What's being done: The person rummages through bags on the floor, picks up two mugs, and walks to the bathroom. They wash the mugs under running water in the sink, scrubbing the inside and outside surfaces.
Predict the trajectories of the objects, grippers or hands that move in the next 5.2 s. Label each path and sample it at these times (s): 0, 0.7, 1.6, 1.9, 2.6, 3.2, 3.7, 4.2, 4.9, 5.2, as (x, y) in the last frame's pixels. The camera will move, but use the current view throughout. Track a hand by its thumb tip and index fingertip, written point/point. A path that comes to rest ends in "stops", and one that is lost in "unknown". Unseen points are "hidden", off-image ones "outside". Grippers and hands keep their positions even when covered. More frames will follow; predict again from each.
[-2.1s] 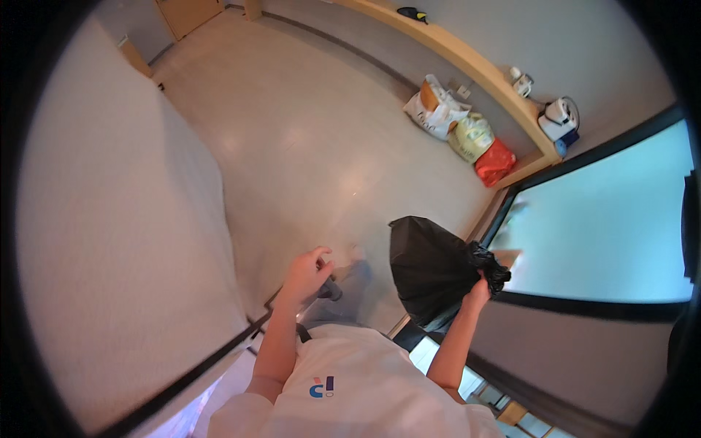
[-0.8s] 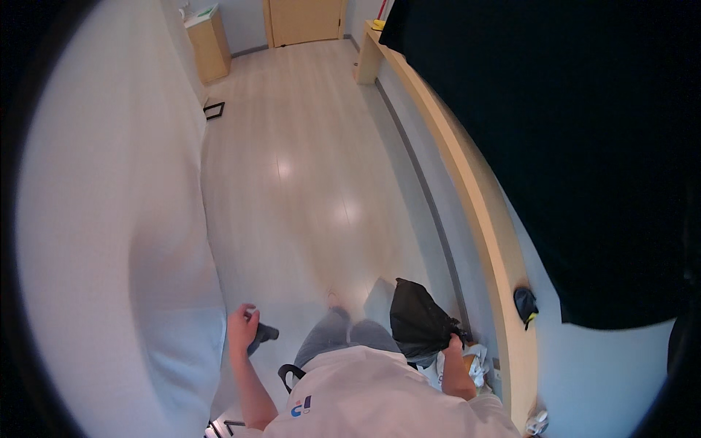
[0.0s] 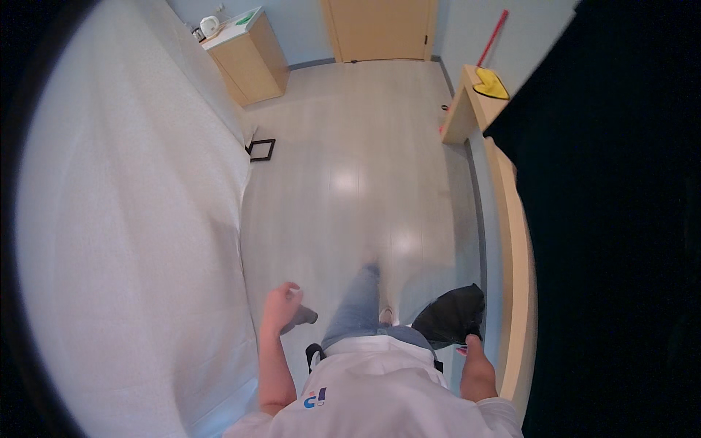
black plastic trash bag: (451, 315) (455, 202) (437, 164) (438, 159) (460, 164) stops
small gray and yellow cloth: (300, 316) (388, 140) (422, 147) (429, 148) (395, 140) (405, 121) (367, 184) (354, 329) outside outside
left hand: (300, 295)/(298, 290) (387, 130)/(387, 130) (422, 138)/(431, 132) (437, 149)/(445, 143) (403, 140)/(403, 141) (417, 123)/(421, 126) (377, 200)/(382, 209) (353, 329)/(352, 342) outside outside
right hand: (471, 328)/(466, 331) (464, 216)/(466, 222) (433, 168)/(436, 167) (450, 159)/(451, 160) (477, 160)/(482, 169) (392, 180)/(388, 183) (374, 202)/(386, 197) (353, 339)/(367, 334) outside outside

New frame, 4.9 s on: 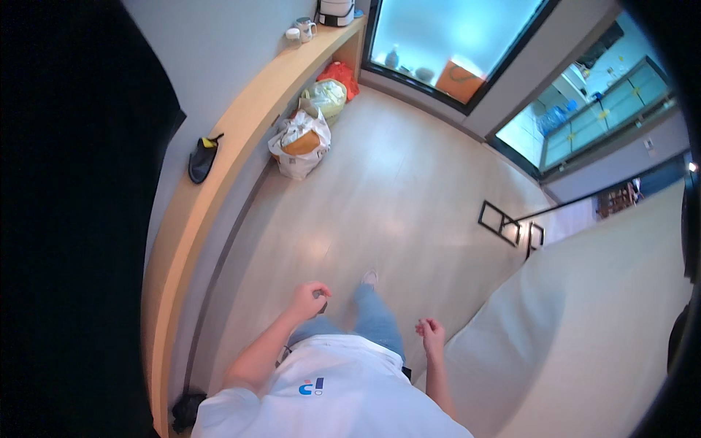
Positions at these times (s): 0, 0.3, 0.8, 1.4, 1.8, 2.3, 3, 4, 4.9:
small gray and yellow cloth: (320, 302) (324, 230) (338, 133) (354, 95) (370, 94) (380, 102) (348, 121) (346, 134) (347, 130)
bundle of white and pale green clothes: (325, 94) (325, 94) (325, 94) (325, 94) (325, 94) (325, 94) (325, 94) (328, 81) (332, 73)
left hand: (323, 296)/(328, 294) (333, 222)/(331, 224) (340, 124)/(337, 130) (352, 90)/(352, 92) (365, 91)/(364, 92) (374, 99)/(374, 100) (348, 118)/(338, 114) (359, 121)/(356, 122) (361, 116)/(357, 117)
right hand: (422, 322)/(418, 325) (422, 166)/(421, 173) (396, 129)/(403, 136) (393, 84)/(393, 87) (404, 73)/(407, 78) (383, 88)/(384, 90) (360, 109)/(358, 113) (328, 70)/(324, 66) (360, 61)/(358, 58)

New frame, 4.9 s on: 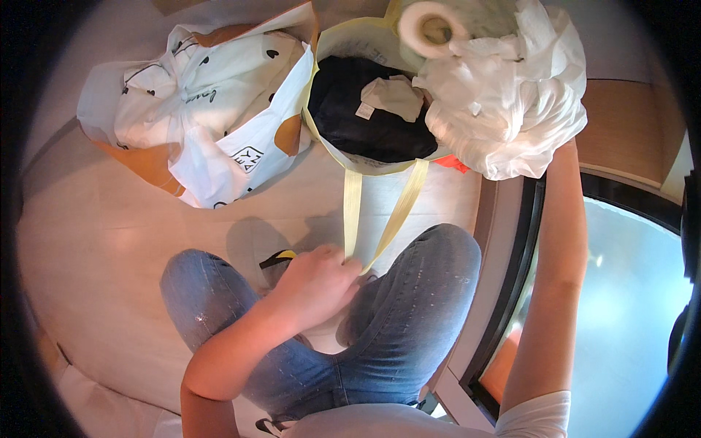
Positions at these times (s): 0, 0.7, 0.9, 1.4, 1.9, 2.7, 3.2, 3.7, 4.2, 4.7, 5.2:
small gray and yellow cloth: (278, 264) (290, 257) (367, 275) (309, 245) (322, 252) (329, 212) (336, 199) (332, 219) (346, 212) (390, 152) (257, 149)
pale yellow tote bag: (372, 104) (358, 133) (376, 113) (357, 107) (360, 100) (390, 95) (397, 89) (382, 96) (392, 90) (395, 88) (417, 105)
bundle of white and pale green clothes: (504, 96) (412, 79) (383, 86) (382, 93) (391, 97) (375, 89) (381, 75) stops
left hand: (355, 288)/(348, 273) (375, 270)/(368, 256) (392, 272)/(381, 259) (393, 267)/(380, 257) (383, 279)/(381, 265) (341, 192)/(333, 174) (353, 187)/(337, 145) (368, 198)/(366, 161) (379, 187)/(356, 142) (404, 121)/(367, 106) (254, 133)/(249, 120)
right hand: (566, 186)/(571, 172) (438, 77)/(428, 44) (365, 88)/(361, 65) (400, 107)/(409, 75) (364, 124)/(396, 88) (385, 130)/(417, 94) (413, 109)/(410, 121) (411, 45)/(404, 35) (453, 29)/(445, 28) (461, 55)/(462, 49) (338, 151)/(359, 56)

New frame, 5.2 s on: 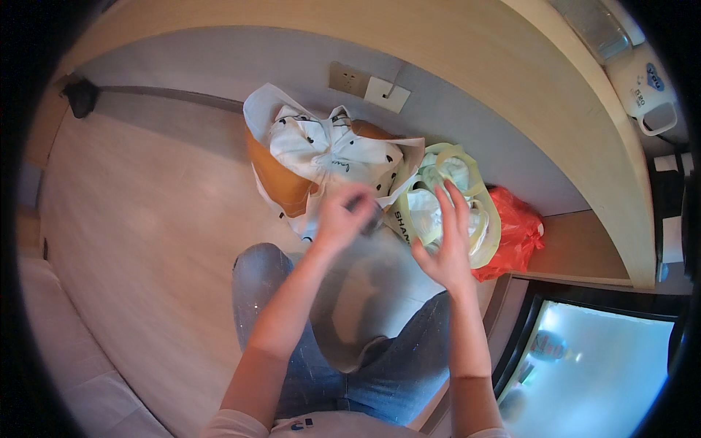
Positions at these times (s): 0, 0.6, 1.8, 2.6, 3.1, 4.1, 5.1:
small gray and yellow cloth: (366, 215) (299, 233) (291, 233) (342, 424) outside hidden hidden
white and orange shopping bag: (323, 159) (325, 162) (316, 163) (394, 183) (394, 183) (394, 183) hidden
white lidded mug with blue heart: (643, 88) (643, 88) (643, 88) (643, 88) (632, 79) hidden hidden
left hand: (368, 204)/(368, 195) (300, 195)/(291, 187) (284, 198)/(282, 197) (345, 415)/(355, 398) outside unknown
right hand: (417, 233)/(445, 189) (388, 164)/(393, 170) (380, 260)/(378, 263) (411, 408)/(397, 412) (647, 82)/(634, 98) unknown

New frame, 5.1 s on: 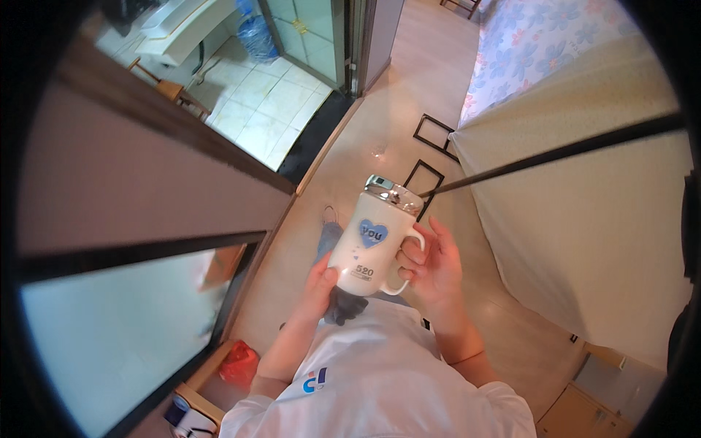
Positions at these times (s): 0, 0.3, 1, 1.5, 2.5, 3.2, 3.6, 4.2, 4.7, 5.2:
small gray and yellow cloth: (345, 306) (331, 160) hidden hidden hidden hidden hidden hidden outside outside
white lidded mug with blue heart: (375, 238) (378, 113) (442, 1) outside outside outside outside outside outside outside
left hand: (333, 269)/(349, 247) (332, 123)/(352, 129) (443, 3)/(442, 1) outside outside outside outside outside outside outside
right hand: (436, 216)/(407, 222) (434, 103)/(412, 96) outside outside outside outside outside outside outside outside

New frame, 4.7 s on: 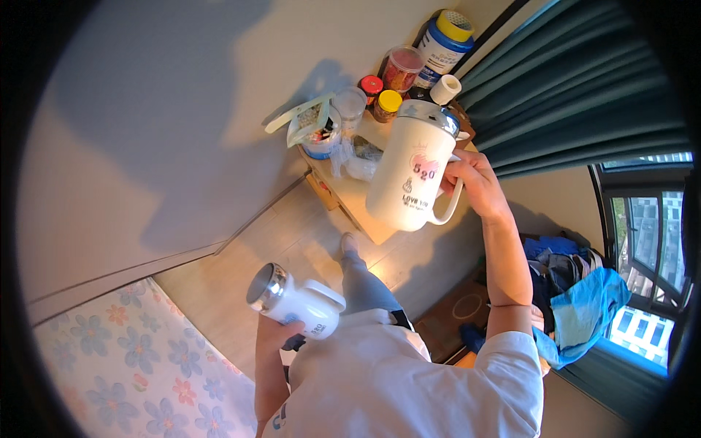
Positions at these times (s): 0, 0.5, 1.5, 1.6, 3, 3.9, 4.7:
small gray and yellow cloth: (294, 341) (258, 411) (231, 430) (231, 430) outside outside outside
white lidded mug with blue heart: (292, 303) (252, 372) (217, 404) (218, 405) outside outside outside
white lidded mug with pink heart: (413, 166) (295, 321) (238, 375) (237, 377) (204, 422) (196, 425) (195, 412)
left hand: (301, 325)/(289, 291) (259, 399)/(247, 346) (216, 422)/(207, 379) (217, 423)/(207, 379) outside/(237, 428) outside/(230, 430) outside/(217, 429)
right hand: (444, 166)/(442, 179) (350, 291)/(362, 305) (250, 347)/(266, 355) (250, 349)/(266, 358) (237, 432)/(221, 423) (223, 433)/(214, 428) (174, 395)/(186, 407)

